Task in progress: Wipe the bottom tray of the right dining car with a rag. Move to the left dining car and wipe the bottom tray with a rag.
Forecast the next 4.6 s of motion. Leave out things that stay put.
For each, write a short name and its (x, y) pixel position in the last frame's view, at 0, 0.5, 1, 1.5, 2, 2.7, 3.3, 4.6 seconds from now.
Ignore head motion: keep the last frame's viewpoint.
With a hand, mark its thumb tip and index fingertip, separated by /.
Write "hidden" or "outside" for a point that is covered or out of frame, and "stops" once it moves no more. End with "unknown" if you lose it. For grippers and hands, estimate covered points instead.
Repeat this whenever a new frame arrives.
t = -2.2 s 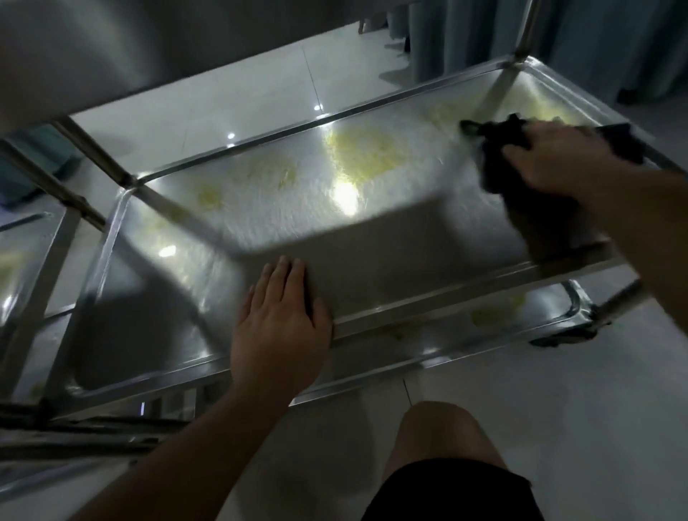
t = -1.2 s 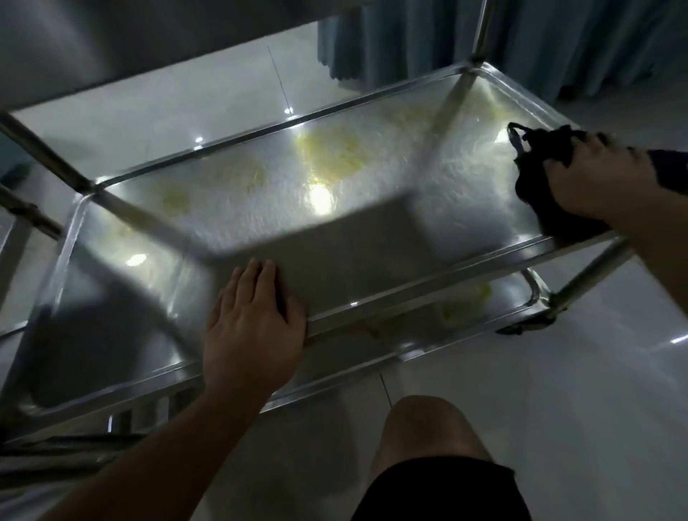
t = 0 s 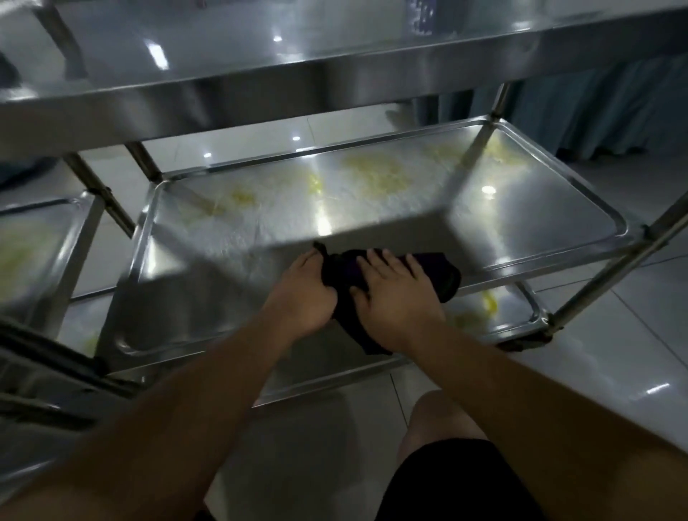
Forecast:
dark purple rag: (376, 288) (270, 294) (345, 257) (277, 306) (281, 371) hidden hidden hidden
left hand: (330, 286)/(331, 267) (191, 330)/(160, 310) (183, 335)/(159, 310) (185, 339)/(162, 317) (182, 391)/(170, 372) unknown
right hand: (356, 283)/(362, 254) (257, 277)/(274, 246) (311, 246)/(326, 226) (238, 329)/(259, 300) (255, 370)/(262, 378) unknown

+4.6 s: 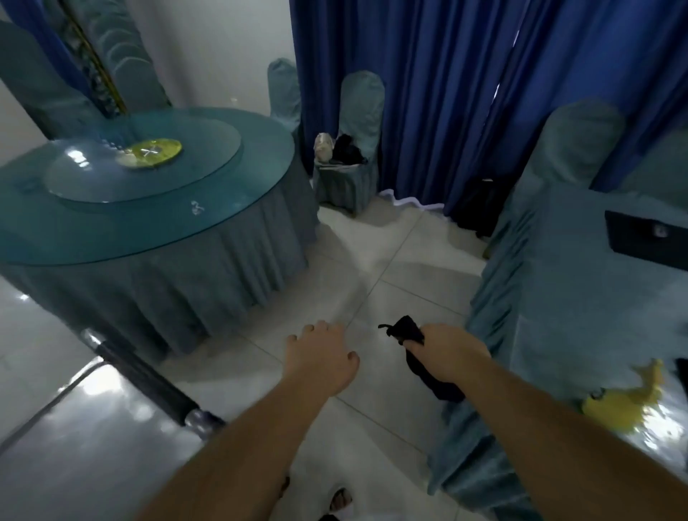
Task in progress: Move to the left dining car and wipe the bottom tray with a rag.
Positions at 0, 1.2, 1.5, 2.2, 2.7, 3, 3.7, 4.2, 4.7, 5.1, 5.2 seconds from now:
dark purple rag: (421, 357) (202, 214) (143, 219) (5, 224) outside outside outside outside (18, 402) (99, 423) (115, 422)
left hand: (354, 348)/(337, 333) (168, 237)/(151, 247) (106, 242)/(90, 251) outside outside outside outside (2, 337)/(34, 340) (72, 358)/(103, 355) (135, 377)/(143, 375) (143, 378)/(144, 376)
right hand: (406, 338)/(426, 355) (186, 213)/(200, 213) (125, 217)/(141, 219) outside/(2, 225) outside outside outside outside (31, 397)/(27, 408) (103, 421)/(104, 435) (120, 418)/(120, 433)

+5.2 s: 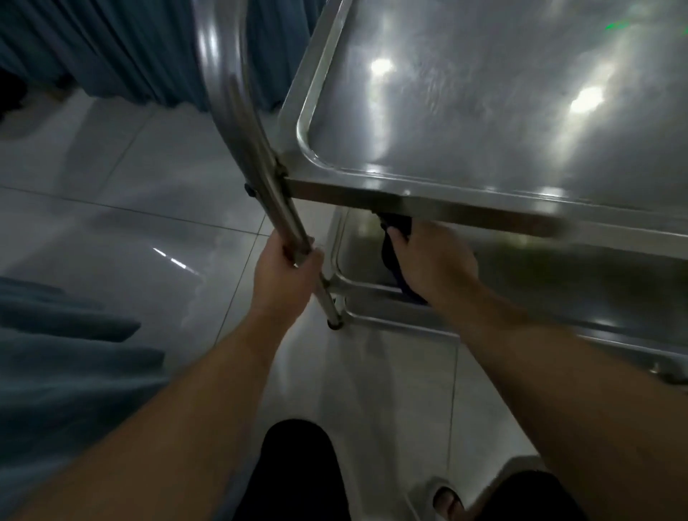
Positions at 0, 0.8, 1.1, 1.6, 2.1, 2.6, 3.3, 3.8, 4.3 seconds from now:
dark purple rag: (400, 258) (506, 288) (372, 268) (408, 190) (398, 271) (391, 213) (421, 266) (440, 274) (598, 307)
left hand: (315, 250)/(313, 243) (316, 241)/(313, 249) (313, 240)/(309, 249) (314, 240)/(310, 252) (317, 241)/(312, 252) (315, 238)/(309, 249) (318, 239)/(318, 251) (313, 237)/(308, 243) (482, 286)/(475, 264)
right hand: (394, 224)/(409, 237) (480, 272)/(492, 250) (347, 268)/(345, 239) (380, 180)/(389, 161) (375, 278)/(372, 249) (361, 209)/(368, 187) (395, 268)/(399, 240) (411, 274)/(413, 246) (563, 294)/(574, 265)

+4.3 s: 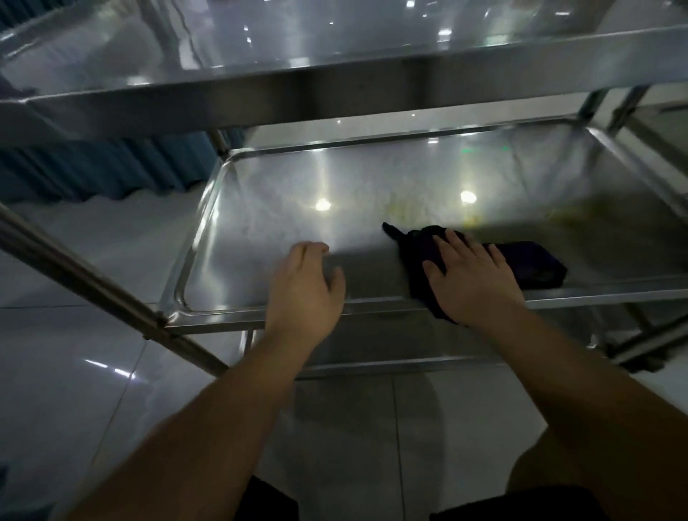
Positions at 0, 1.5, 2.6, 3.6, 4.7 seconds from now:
dark purple rag: (468, 266) (674, 245) (493, 227) (450, 252) (479, 259)
left hand: (333, 267)/(326, 247) (376, 266)/(354, 250) (376, 269)/(363, 260) (374, 264)/(354, 247) (334, 262)/(322, 232)
right hand: (426, 260)/(436, 232) (653, 230)/(665, 214) (464, 229)/(457, 207) (435, 266)/(421, 235) (449, 255)/(453, 227)

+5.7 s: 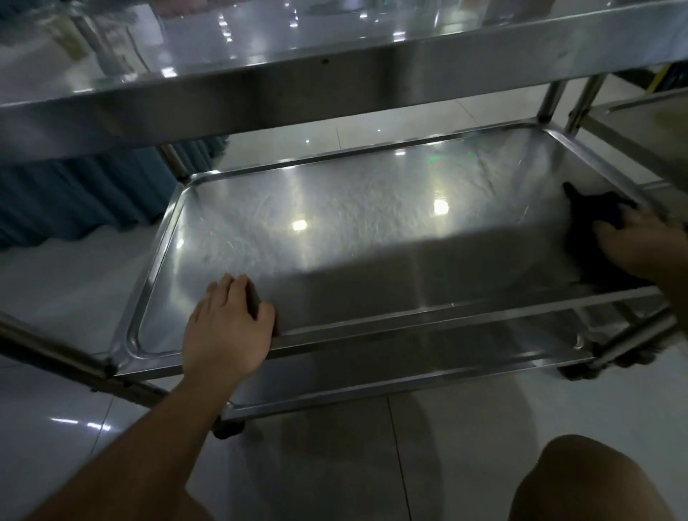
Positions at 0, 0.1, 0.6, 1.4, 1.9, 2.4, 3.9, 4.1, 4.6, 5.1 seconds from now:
dark purple rag: (607, 236) (582, 230) (305, 251) (590, 249) (371, 313) (320, 431) (263, 387) (349, 373) (235, 373) (337, 319)
left hand: (265, 300)/(246, 279) (265, 299)/(245, 278) (266, 300)/(242, 273) (271, 303)/(248, 288) (271, 298)/(244, 276) (259, 317)/(253, 283) (214, 412)/(202, 403) (205, 398)/(202, 400) (200, 402)/(198, 407) (200, 402)/(198, 409)
right hand: (601, 220)/(628, 215) (552, 206)/(586, 202) (278, 261)/(273, 238) (549, 236)/(570, 217) (346, 315)/(361, 301) (304, 446)/(313, 424) (239, 397)/(240, 376) (328, 372)/(339, 351) (212, 385)/(209, 362) (311, 315)/(328, 300)

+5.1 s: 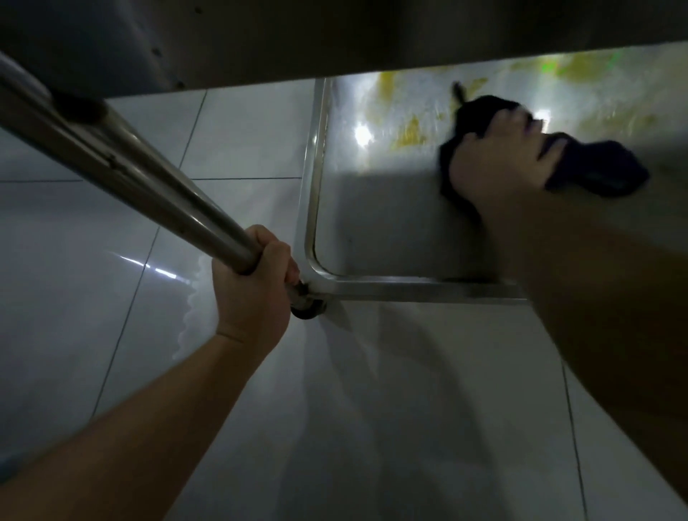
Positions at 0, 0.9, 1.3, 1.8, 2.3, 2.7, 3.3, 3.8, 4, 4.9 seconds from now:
dark purple rag: (521, 156) (349, 205) (439, 246) (579, 254) (650, 257) outside outside outside outside outside
left hand: (284, 250)/(281, 261) (284, 263)/(280, 268) (286, 265)/(283, 266) (464, 346)/(462, 345) (559, 260)/(535, 237) (601, 230)/(576, 201) (599, 239)/(554, 197) (598, 241)/(547, 199) (593, 239)/(547, 197) (589, 242)/(550, 198)
right hand: (474, 140)/(503, 120) (319, 216)/(312, 179) (415, 269)/(397, 228) (549, 267)/(529, 221) (606, 268)/(594, 221) outside outside outside outside outside

